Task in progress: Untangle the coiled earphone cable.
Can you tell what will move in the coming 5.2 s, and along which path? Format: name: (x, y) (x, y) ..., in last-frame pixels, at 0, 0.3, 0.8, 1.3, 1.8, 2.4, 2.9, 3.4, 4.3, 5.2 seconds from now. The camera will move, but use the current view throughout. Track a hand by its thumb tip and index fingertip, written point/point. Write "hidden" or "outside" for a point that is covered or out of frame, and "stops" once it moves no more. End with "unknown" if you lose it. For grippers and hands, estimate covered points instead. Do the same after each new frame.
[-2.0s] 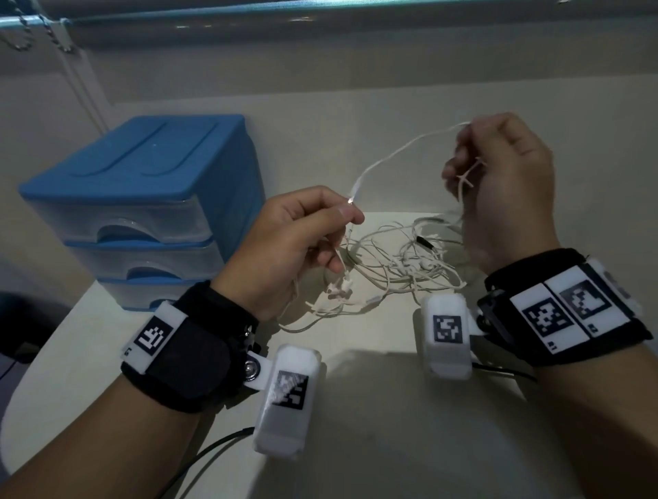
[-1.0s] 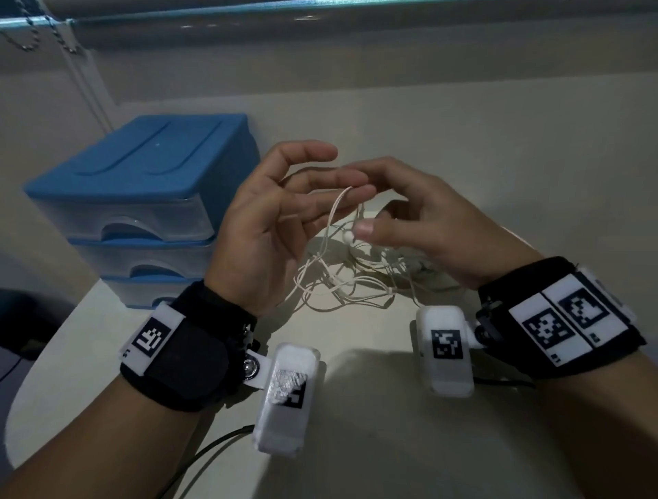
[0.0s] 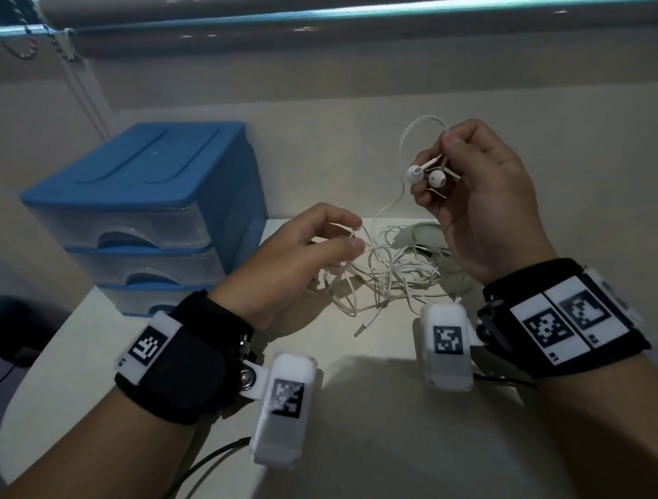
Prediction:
white wired earphones: (401, 185) (349, 229) (352, 194) (347, 189) (392, 158) (378, 184) (336, 207) (331, 207) (373, 157) (391, 165)
left hand: (367, 239)/(365, 227) (347, 236)/(355, 232) (314, 189)/(351, 208) (335, 196)/(357, 224) (316, 196)/(321, 214) (298, 171)/(321, 186) (277, 157)/(303, 176) (270, 159)/(297, 190) (311, 182)/(320, 213) (291, 181)/(319, 168)
right hand: (442, 143)/(442, 157) (468, 151)/(466, 159) (455, 158)/(471, 171) (366, 208)/(369, 220) (496, 136)/(501, 142) (457, 201)/(451, 161) (347, 260)/(343, 271) (358, 216)/(346, 231) (418, 159)/(417, 155) (542, 108)/(521, 123)

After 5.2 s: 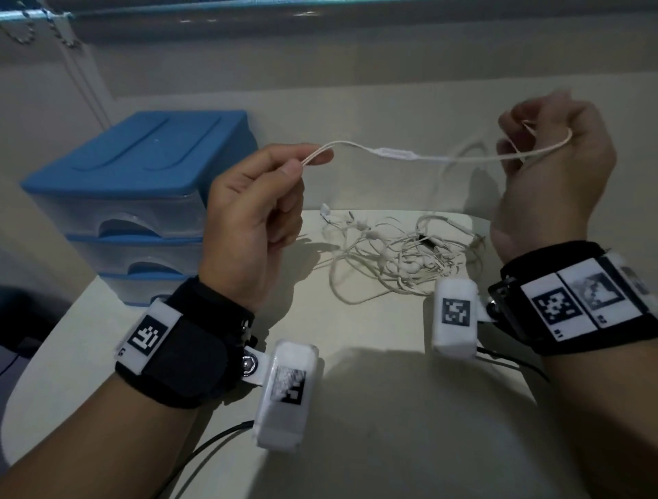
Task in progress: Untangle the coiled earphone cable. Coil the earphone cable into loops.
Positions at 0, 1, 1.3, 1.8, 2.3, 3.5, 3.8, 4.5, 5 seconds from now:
white wired earphones: (396, 154) (389, 232) (392, 244) (400, 153) (358, 194) (289, 29) outside outside outside
left hand: (294, 170)/(323, 156) (343, 208)/(347, 207) (344, 200)/(345, 202) (327, 180)/(342, 200) (331, 186)/(350, 203) (229, 14)/(251, 72) outside outside outside
right hand: (551, 96)/(529, 112) (479, 106)/(398, 107) (358, 203)/(352, 215) (494, 120)/(470, 128) (385, 209)/(363, 130) (344, 32)/(352, 80) (355, 37)/(373, 99) outside/(449, 16) (368, 136)/(388, 172)

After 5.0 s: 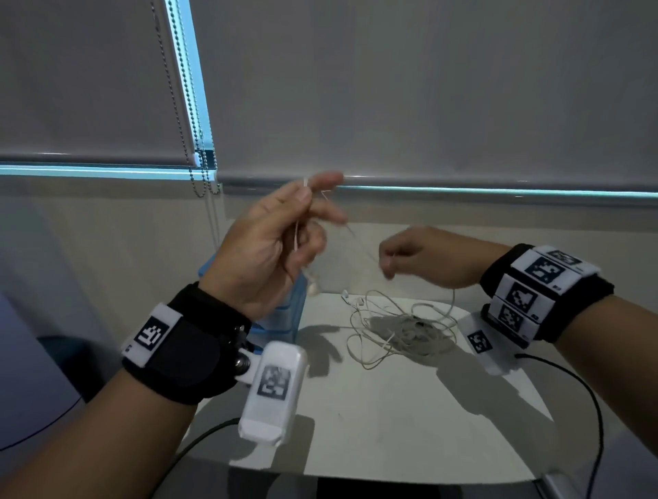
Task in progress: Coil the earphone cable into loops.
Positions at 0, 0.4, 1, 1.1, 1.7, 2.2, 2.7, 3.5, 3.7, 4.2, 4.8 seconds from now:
white wired earphones: (314, 211) (314, 244) (319, 247) (319, 238) (344, 230) (325, 245) (326, 240) (336, 224) (317, 224) (352, 243) (333, 241)
left hand: (309, 194)/(341, 184) (320, 223)/(333, 206) (325, 214)/(349, 206) (322, 214)/(333, 195) (338, 226)/(374, 233) (331, 236)/(333, 203) (331, 217)/(361, 217) (337, 220)/(365, 215) (315, 201)/(327, 182) (345, 235)/(372, 245) (322, 217)/(349, 226)
right hand: (382, 262)/(392, 280) (355, 271)/(367, 297) (354, 245)/(367, 272) (343, 276)/(357, 302) (371, 201)/(382, 224) (347, 302)/(356, 325) (366, 217)/(372, 242) (375, 222)/(383, 246) (352, 273)/(361, 297) (374, 211)/(385, 233) (367, 246)/(345, 250)

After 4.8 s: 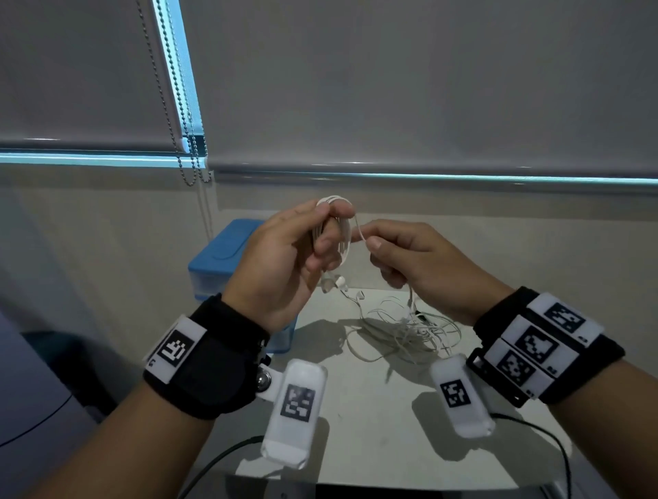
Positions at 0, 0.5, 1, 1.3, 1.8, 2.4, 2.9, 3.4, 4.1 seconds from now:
white wired earphones: (333, 231) (336, 229) (314, 239) (344, 274) (359, 259) (358, 260) (357, 263) (352, 277) (349, 309)
left hand: (322, 206)/(351, 216) (315, 204)/(323, 224) (308, 206)/(330, 201) (351, 225)/(366, 288) (351, 234)/(366, 257) (343, 248)/(344, 239) (346, 256)/(348, 247) (342, 258)/(344, 246) (334, 291)/(349, 289)
right hand: (370, 237)/(346, 241) (350, 221)/(339, 247) (337, 285)/(347, 299) (362, 272)/(363, 273) (369, 246)/(361, 235) (365, 247)/(355, 243) (369, 250)/(369, 233) (364, 280)/(361, 267) (354, 293)/(350, 280)

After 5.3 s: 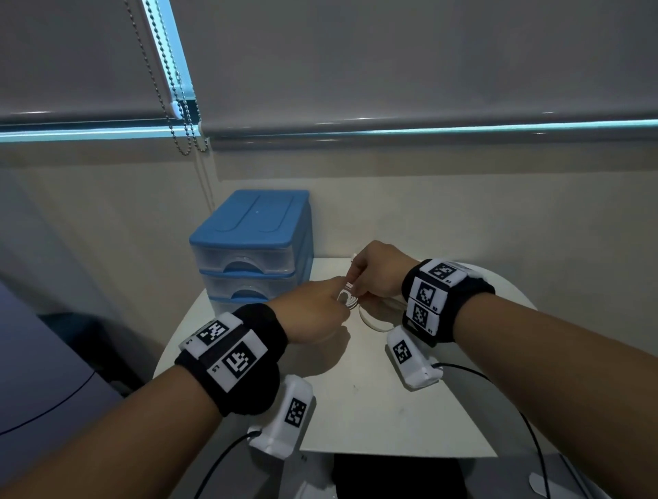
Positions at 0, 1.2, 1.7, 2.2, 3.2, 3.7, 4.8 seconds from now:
white wired earphones: hidden (432, 296) (435, 176) (469, 158) (438, 253) (440, 167) (439, 159)
left hand: (347, 303)/(354, 297) (399, 321)/(391, 323) (438, 220)/(438, 243) (430, 248)/(432, 275) (434, 189)/(435, 216) (406, 179)/(411, 196) (422, 163)/(426, 181)
right hand: (355, 292)/(349, 285) (448, 270)/(453, 282) (508, 78)/(481, 99) outside (428, 194)/(414, 177) (487, 190)/(474, 180) (454, 156)/(459, 187)

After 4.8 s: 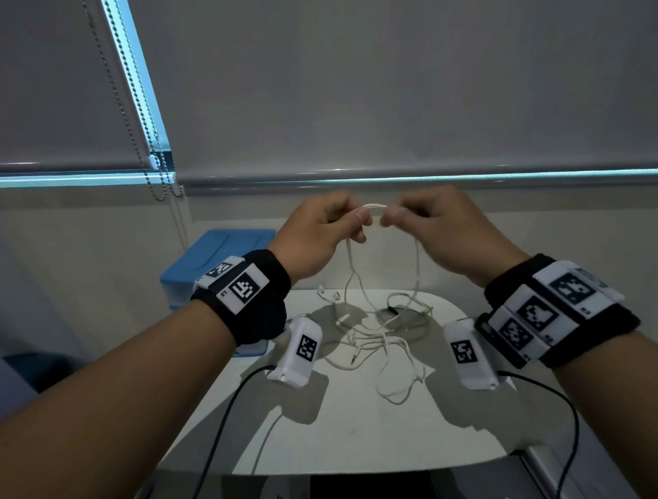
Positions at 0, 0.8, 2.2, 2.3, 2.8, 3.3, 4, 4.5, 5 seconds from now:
white wired earphones: (374, 208) (374, 221) (318, 263) (316, 263) (336, 249) (301, 260) (312, 246) (334, 248) (311, 241)
left hand: (361, 211)/(366, 225) (357, 225)/(360, 244) (317, 237)/(330, 212) (316, 248)/(325, 216) (321, 254)/(352, 255) (302, 243)/(309, 222) (312, 224)/(327, 208) (331, 250)/(350, 254) (308, 219)/(316, 196)
right hand: (385, 206)/(391, 231) (367, 225)/(374, 243) (344, 280)/(348, 302) (334, 288)/(341, 313) (356, 222)/(367, 247) (324, 297)/(336, 322) (344, 265)/(351, 288) (347, 232)/(357, 256) (337, 284)/(346, 307)

